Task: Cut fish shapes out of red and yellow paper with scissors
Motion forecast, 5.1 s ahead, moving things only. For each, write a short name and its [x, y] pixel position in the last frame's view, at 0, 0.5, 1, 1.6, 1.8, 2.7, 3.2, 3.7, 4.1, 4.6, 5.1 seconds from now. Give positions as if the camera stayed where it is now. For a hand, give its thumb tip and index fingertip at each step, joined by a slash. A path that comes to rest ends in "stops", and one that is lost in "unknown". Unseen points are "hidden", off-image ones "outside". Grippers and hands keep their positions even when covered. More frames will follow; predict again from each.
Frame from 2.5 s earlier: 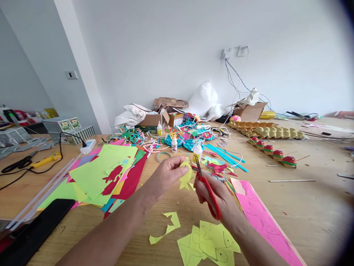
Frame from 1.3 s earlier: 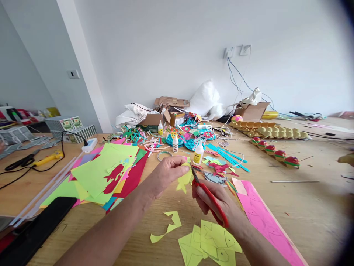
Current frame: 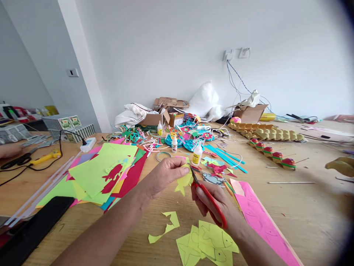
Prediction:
red-handled scissors: [204, 193] [206, 194] [207, 196] [207, 202] [205, 196] [193, 198] [197, 189] [195, 192] [202, 179] [218, 166] [229, 158]
yellow paper fish cutout: [184, 180] [182, 184] [179, 186] [173, 191] [171, 188] [114, 172] stops
curved yellow paper offcut: [168, 228] [168, 228] [168, 228] [168, 228] [168, 228] [168, 228] [168, 228] [169, 225] [192, 186] hidden hidden
left hand: [194, 170]/[189, 176] [192, 173]/[185, 180] [189, 176]/[182, 182] [185, 184]/[177, 187] [182, 180]/[174, 183] [120, 169]/[120, 165] [169, 222]/[176, 208] [170, 217]/[171, 217] [189, 189]/[188, 184] [182, 177]/[183, 176] [181, 184]/[185, 182]
right hand: [192, 186]/[198, 204] [191, 187]/[199, 204] [192, 189]/[200, 209] [192, 197]/[206, 213] [192, 189]/[203, 207] [183, 196]/[194, 209] [185, 189]/[195, 200] [183, 191]/[193, 199] [186, 186]/[194, 184] unknown

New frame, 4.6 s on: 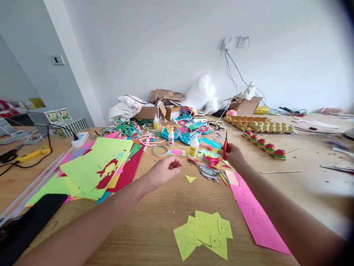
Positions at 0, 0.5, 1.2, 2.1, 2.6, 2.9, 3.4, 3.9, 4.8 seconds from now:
red-handled scissors: [215, 158] [225, 150] [218, 169] [214, 171] [212, 174] [211, 174] [211, 174] [212, 174] [221, 151]
small yellow paper triangle: [190, 179] [190, 179] [193, 180] [194, 178] [193, 179] [194, 177] [201, 175] [198, 183] hidden
left hand: [179, 170]/[180, 169] [178, 176]/[181, 174] [190, 180]/[191, 178] [190, 180]/[192, 181] [190, 182]/[191, 177] [192, 181]/[194, 180] [201, 174]/[203, 176] [203, 181]/[203, 177] [192, 178]/[194, 181]

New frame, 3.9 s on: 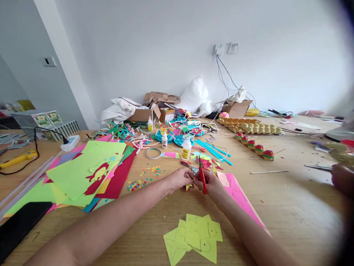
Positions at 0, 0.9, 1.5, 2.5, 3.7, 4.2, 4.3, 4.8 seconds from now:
red-handled scissors: [202, 176] [213, 153] [209, 180] [214, 220] [205, 223] [197, 163] [192, 158] [186, 144]
yellow paper rectangle with fish outline: [199, 227] [199, 227] [199, 227] [200, 227] [169, 167] [170, 166] [167, 165] [157, 147]
left hand: [194, 184]/[195, 180] [184, 181]/[186, 184] [190, 232]/[192, 215] [196, 230]/[201, 217] [163, 161]/[163, 160] [164, 164]/[164, 151] [163, 162]/[160, 148] [163, 150]/[162, 155]
right hand: [191, 180]/[197, 180] [204, 155]/[205, 155] [205, 184]/[206, 184] [221, 226]/[215, 222] [206, 223]/[204, 226] [183, 167]/[188, 167] [178, 165]/[184, 162] [169, 151]/[176, 145]

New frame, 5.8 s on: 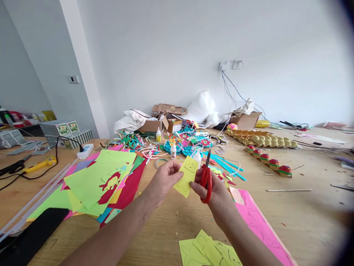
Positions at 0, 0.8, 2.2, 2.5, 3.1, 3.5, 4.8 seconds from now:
red-handled scissors: [206, 178] [204, 193] [207, 208] [206, 209] stops
yellow paper rectangle with fish outline: [186, 177] [179, 180] stops
left hand: [186, 173]/[182, 172] [187, 181]/[191, 179] [193, 179]/[188, 178] [192, 179]/[188, 178] [190, 181]/[189, 177] stops
right hand: [189, 182]/[195, 175] [193, 188]/[195, 196] [192, 198]/[196, 216] [191, 198]/[196, 216] [189, 200]/[194, 216] stops

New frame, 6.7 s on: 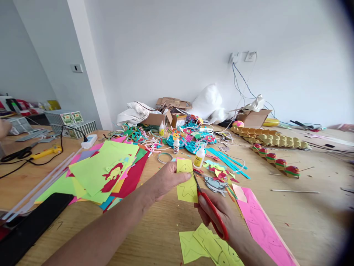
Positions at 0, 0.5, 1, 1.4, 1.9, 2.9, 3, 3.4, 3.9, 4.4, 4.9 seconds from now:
yellow paper rectangle with fish outline: [186, 181] [186, 181] [186, 181] [187, 183] [186, 182] [186, 185] [186, 185] [187, 187] [186, 187] [187, 190] [184, 191]

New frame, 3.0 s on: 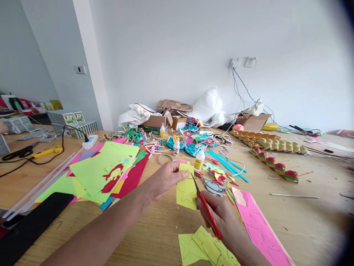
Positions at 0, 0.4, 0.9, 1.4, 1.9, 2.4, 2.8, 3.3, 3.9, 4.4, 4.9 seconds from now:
red-handled scissors: [206, 207] [207, 206] [206, 207] [207, 207] [206, 208] [207, 208] [207, 208] [207, 209] [205, 211] [204, 214] [202, 216]
yellow paper rectangle with fish outline: [186, 186] [187, 189] [186, 189] [187, 192] [184, 193] [187, 193] [187, 193] [184, 195] [177, 197] [172, 200] [168, 201]
left hand: [196, 173]/[196, 176] [196, 176]/[196, 181] [195, 176]/[195, 179] [194, 180]/[197, 184] [194, 179]/[192, 185] [194, 179]/[195, 183] [195, 179]/[194, 185] [192, 180]/[191, 185] [187, 185]/[184, 188] [184, 188]/[180, 190] [180, 194]/[177, 194]
right hand: [191, 196]/[204, 216] [193, 196]/[202, 215] [193, 198]/[201, 215] [194, 196]/[203, 214] [194, 199]/[201, 215] [193, 194]/[202, 216] [193, 195]/[204, 215] [191, 197]/[203, 216] [191, 201]/[199, 220] [191, 206]/[202, 224] [188, 211]/[206, 225]

